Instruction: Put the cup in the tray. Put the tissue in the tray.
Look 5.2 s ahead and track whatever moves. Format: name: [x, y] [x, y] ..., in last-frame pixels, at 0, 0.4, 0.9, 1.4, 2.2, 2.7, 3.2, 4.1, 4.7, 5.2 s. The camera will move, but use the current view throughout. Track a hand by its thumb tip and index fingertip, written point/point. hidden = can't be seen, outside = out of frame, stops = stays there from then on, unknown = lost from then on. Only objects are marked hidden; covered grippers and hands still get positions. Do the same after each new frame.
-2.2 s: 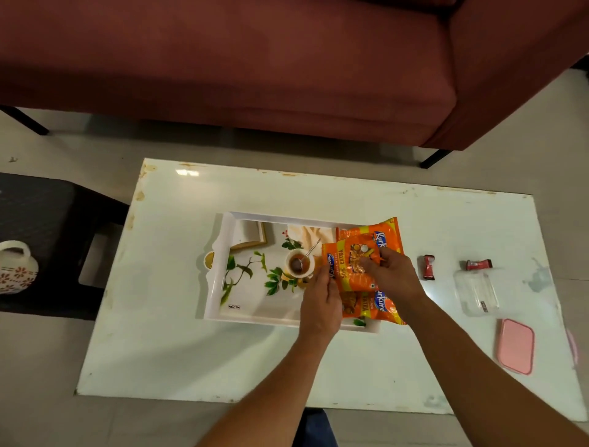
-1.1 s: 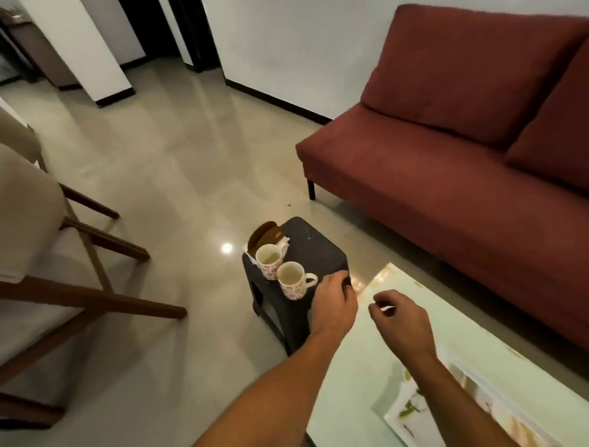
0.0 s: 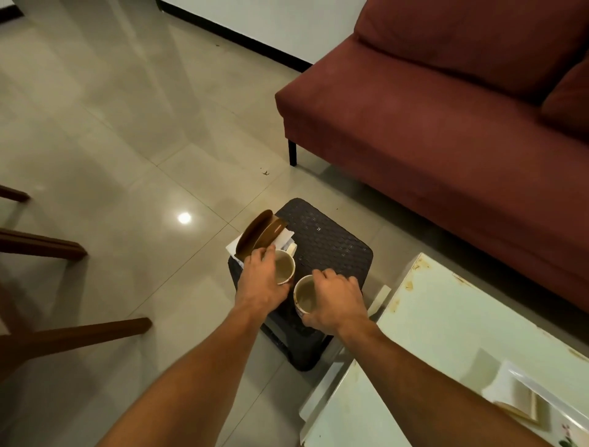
white floral mug: [281, 267] [350, 308] outside outside outside hidden hidden hidden outside outside
white floral mug: [308, 295] [422, 318] outside outside outside hidden hidden hidden outside outside
brown wooden tissue holder: [259, 232] [259, 232] [259, 232] [259, 232] [259, 232] [259, 232] [271, 225] [274, 228] [518, 386] [528, 434]
left hand: [292, 284]/[273, 243] [354, 332]/[345, 278] outside outside outside [471, 357]/[466, 341] [263, 224]/[259, 218] [261, 224]/[259, 223] [530, 392]/[520, 395] [543, 446]/[536, 436]
right hand: [302, 319]/[312, 275] [415, 344]/[433, 303] outside outside outside [529, 362]/[525, 352] [287, 241]/[284, 248] [278, 226]/[273, 241] [563, 408]/[548, 421] outside

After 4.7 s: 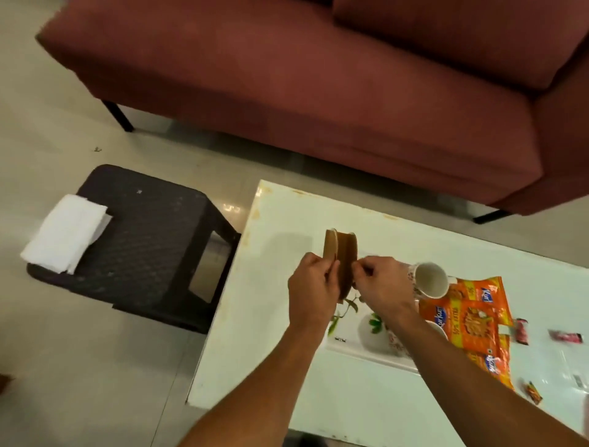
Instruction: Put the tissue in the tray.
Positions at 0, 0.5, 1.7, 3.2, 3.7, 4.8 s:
brown wooden tissue holder: [341, 260] [359, 290] hidden [360, 286] stops
stack of white tissues: [66, 233] [66, 233] [86, 227] [299, 217] [381, 272] [367, 285]
left hand: [334, 261]/[332, 267] [361, 295]/[359, 290] [34, 233]/[23, 228] [286, 215]/[284, 213] [376, 285]/[380, 278] [365, 295]/[362, 279]
right hand: [357, 262]/[351, 277] [377, 299]/[373, 308] [80, 243]/[84, 239] [295, 221]/[297, 219] [384, 289]/[377, 284] [381, 295]/[378, 290]

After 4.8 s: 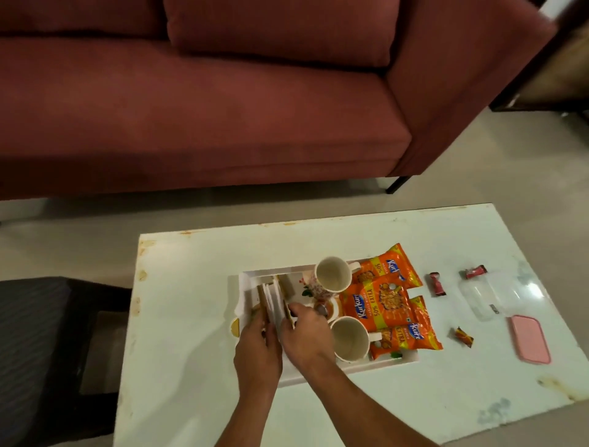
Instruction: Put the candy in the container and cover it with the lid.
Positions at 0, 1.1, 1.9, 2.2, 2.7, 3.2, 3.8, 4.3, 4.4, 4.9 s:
stack of white tissues: [274, 304] [368, 302] stops
red wrapped candy: [436, 284] [456, 277] [446, 281] [497, 279] [534, 298] stops
red wrapped candy: [475, 272] [475, 272] [475, 272] [475, 272] [475, 272] [481, 270] [507, 252] [538, 282] stops
orange-gold wrapped candy: [463, 337] [475, 336] [521, 298] [515, 300] [519, 300] [519, 300] [519, 300] [519, 300] [519, 300] hidden
pink container lid: [530, 338] [530, 338] [530, 338] [530, 338] [530, 338] [530, 338] [525, 336] [522, 334] [521, 334] [571, 308]
left hand: [270, 318]/[266, 301] [469, 287]/[460, 282] [447, 283]/[432, 279] [495, 281]/[484, 275] [481, 261]/[475, 253] [469, 265]/[464, 265] [495, 259]/[487, 254] [499, 280]/[490, 270] [492, 282]/[482, 274] [538, 283]/[541, 296]
right hand: [284, 312]/[283, 307] [491, 340]/[483, 331] [525, 296]/[522, 298] [520, 295]/[521, 292] [555, 303]/[550, 299] [554, 322]/[545, 316] [552, 330]/[546, 324] [518, 341]/[546, 334] [517, 341]/[546, 335] [567, 308]/outside

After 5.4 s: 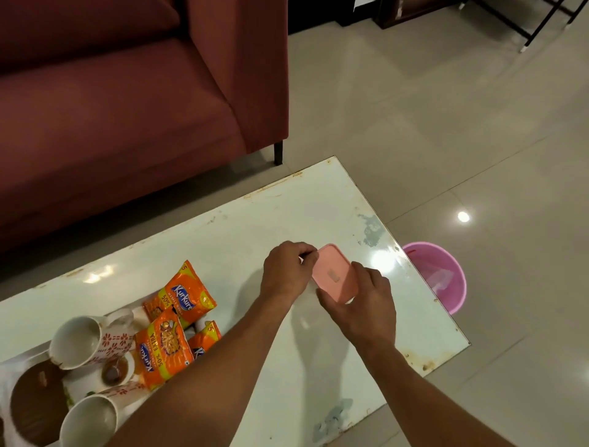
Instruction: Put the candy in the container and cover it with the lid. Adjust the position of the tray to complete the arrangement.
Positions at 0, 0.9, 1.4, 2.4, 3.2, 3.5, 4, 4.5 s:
clear plastic container: [331, 279] [331, 280] [282, 298] [249, 316] stops
pink container lid: [334, 274] [333, 275] [281, 295] [252, 314] stops
white printed serving tray: [106, 385] [106, 385] [106, 385] [106, 385] [110, 388] [110, 389] [116, 390] [131, 384]
left hand: [314, 251]/[315, 251] [311, 261]/[314, 258] [263, 273]/[267, 275] outside/[11, 274] outside outside outside outside
right hand: [320, 294]/[350, 268] [325, 293]/[355, 266] [266, 316]/[302, 291] [246, 343]/[253, 334] [215, 347]/[206, 364] [213, 344]/[205, 366] [216, 340]/[213, 358] [252, 331]/[276, 315]

